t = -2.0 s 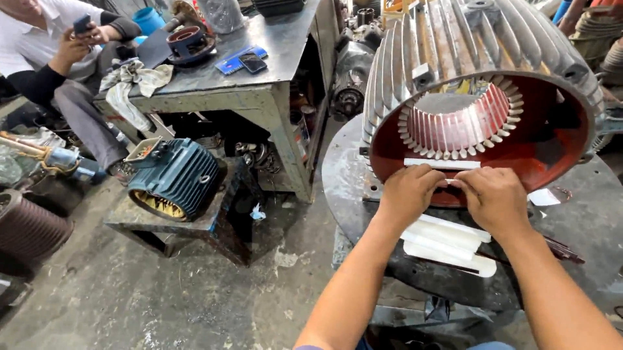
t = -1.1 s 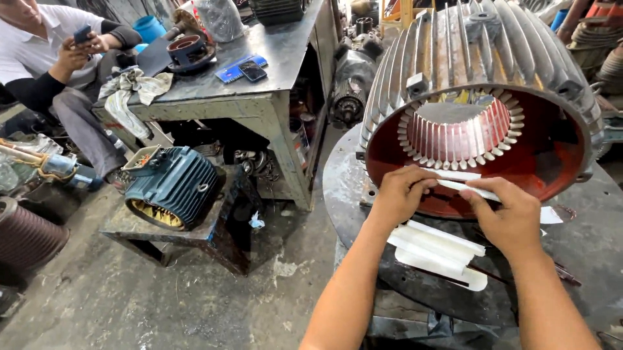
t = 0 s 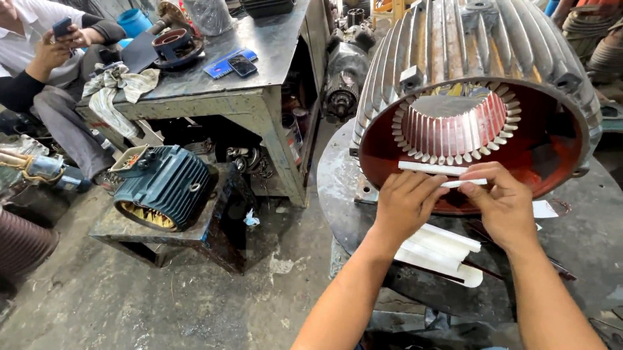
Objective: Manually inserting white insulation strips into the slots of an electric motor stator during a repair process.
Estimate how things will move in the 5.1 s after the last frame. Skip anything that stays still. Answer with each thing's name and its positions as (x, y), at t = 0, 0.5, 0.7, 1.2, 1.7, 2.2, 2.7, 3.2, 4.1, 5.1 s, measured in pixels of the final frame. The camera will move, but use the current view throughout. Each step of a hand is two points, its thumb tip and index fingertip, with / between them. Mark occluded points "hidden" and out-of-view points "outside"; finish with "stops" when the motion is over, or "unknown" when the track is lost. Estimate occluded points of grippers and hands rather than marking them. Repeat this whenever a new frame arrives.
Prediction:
white insulation strip: (451, 184) (465, 194) (466, 194) (466, 191) (450, 186) (450, 191) (448, 187) (451, 188) (460, 180) (459, 179)
left hand: (445, 187)/(445, 179) (446, 195)/(452, 198) (441, 199)/(452, 197) (448, 192)/(450, 192) (440, 189)/(441, 186) (434, 188)/(435, 194) (436, 186)/(435, 180) (430, 185)/(437, 187) (427, 183)/(435, 180) (424, 179)/(428, 174)
right hand: (463, 186)/(464, 179) (466, 190)/(467, 193) (465, 193)/(467, 191) (467, 188)/(460, 188) (464, 187)/(472, 169) (455, 190)/(454, 186) (465, 187)/(464, 189) (454, 190)/(453, 189) (462, 185)/(459, 178) (477, 178)/(472, 175)

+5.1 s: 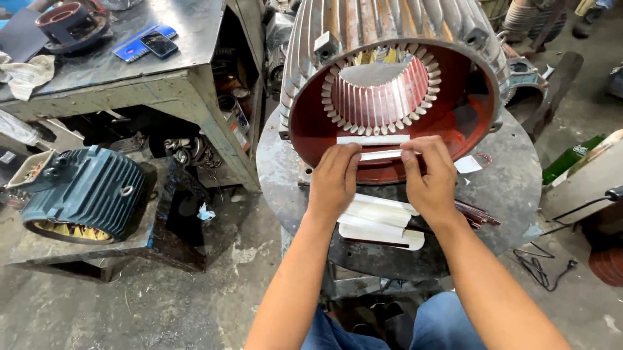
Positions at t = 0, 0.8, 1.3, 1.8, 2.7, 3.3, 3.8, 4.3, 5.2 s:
white insulation strip: (380, 156) (374, 139) stops
white insulation strip: hidden hidden hidden hidden (369, 198) (375, 155) (370, 157) (373, 156) (377, 161)
left hand: (357, 155)/(360, 149) (351, 147)/(356, 136) (355, 158)/(358, 145) (352, 156)/(361, 139) (352, 161)/(369, 152) (357, 154)/(365, 145) (367, 155)/(367, 155) (368, 158)/(367, 150) (374, 163)/(376, 160)
right hand: (407, 148)/(402, 146) (396, 142)/(392, 143) (390, 152)/(387, 142) (366, 220)/(368, 211) (373, 201)/(370, 194) (374, 161)/(373, 141) (372, 158)/(376, 159) (381, 157)/(383, 156) (379, 165)/(378, 160)

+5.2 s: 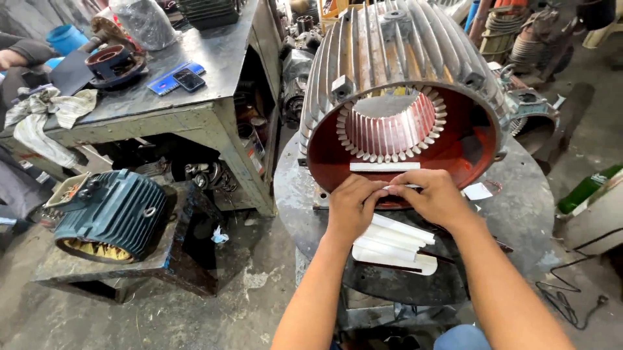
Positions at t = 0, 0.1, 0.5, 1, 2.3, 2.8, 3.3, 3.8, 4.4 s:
white insulation strip: (387, 187) (391, 184) (392, 187) (392, 185) (386, 173) (387, 182) (385, 178) (384, 177) (383, 168)
left hand: (384, 188)/(387, 186) (378, 187)/(382, 184) (380, 186)/(384, 186) (385, 188)/(386, 183) (369, 180)/(372, 173) (377, 183)/(382, 181) (373, 180)/(376, 177) (370, 179)/(372, 176) (365, 171)/(367, 172)
right hand: (390, 191)/(388, 186) (393, 189)/(392, 177) (392, 188)/(394, 183) (395, 185)/(395, 180) (395, 178)/(397, 164) (391, 182)/(390, 184) (394, 181)/(391, 172) (395, 178)/(394, 171) (402, 172)/(398, 166)

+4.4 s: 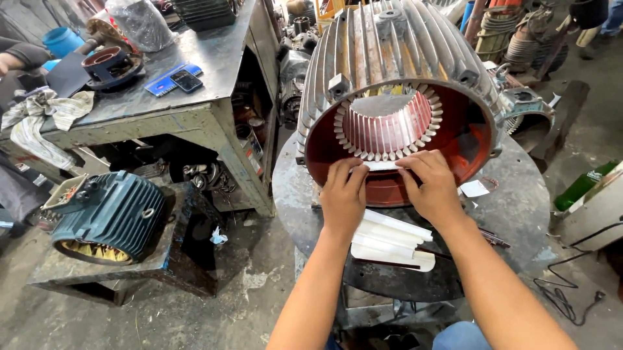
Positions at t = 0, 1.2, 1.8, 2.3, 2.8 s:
white insulation strip: hidden hidden (383, 220) (389, 182) (379, 175)
left hand: (364, 168)/(366, 169) (363, 182)/(375, 171) (369, 191)/(382, 189) (379, 187)/(385, 178) (377, 177)/(376, 168)
right hand: (400, 169)/(397, 164) (386, 241)/(391, 236) (390, 227)/(395, 233) (401, 179)/(390, 179) (387, 176)/(383, 170)

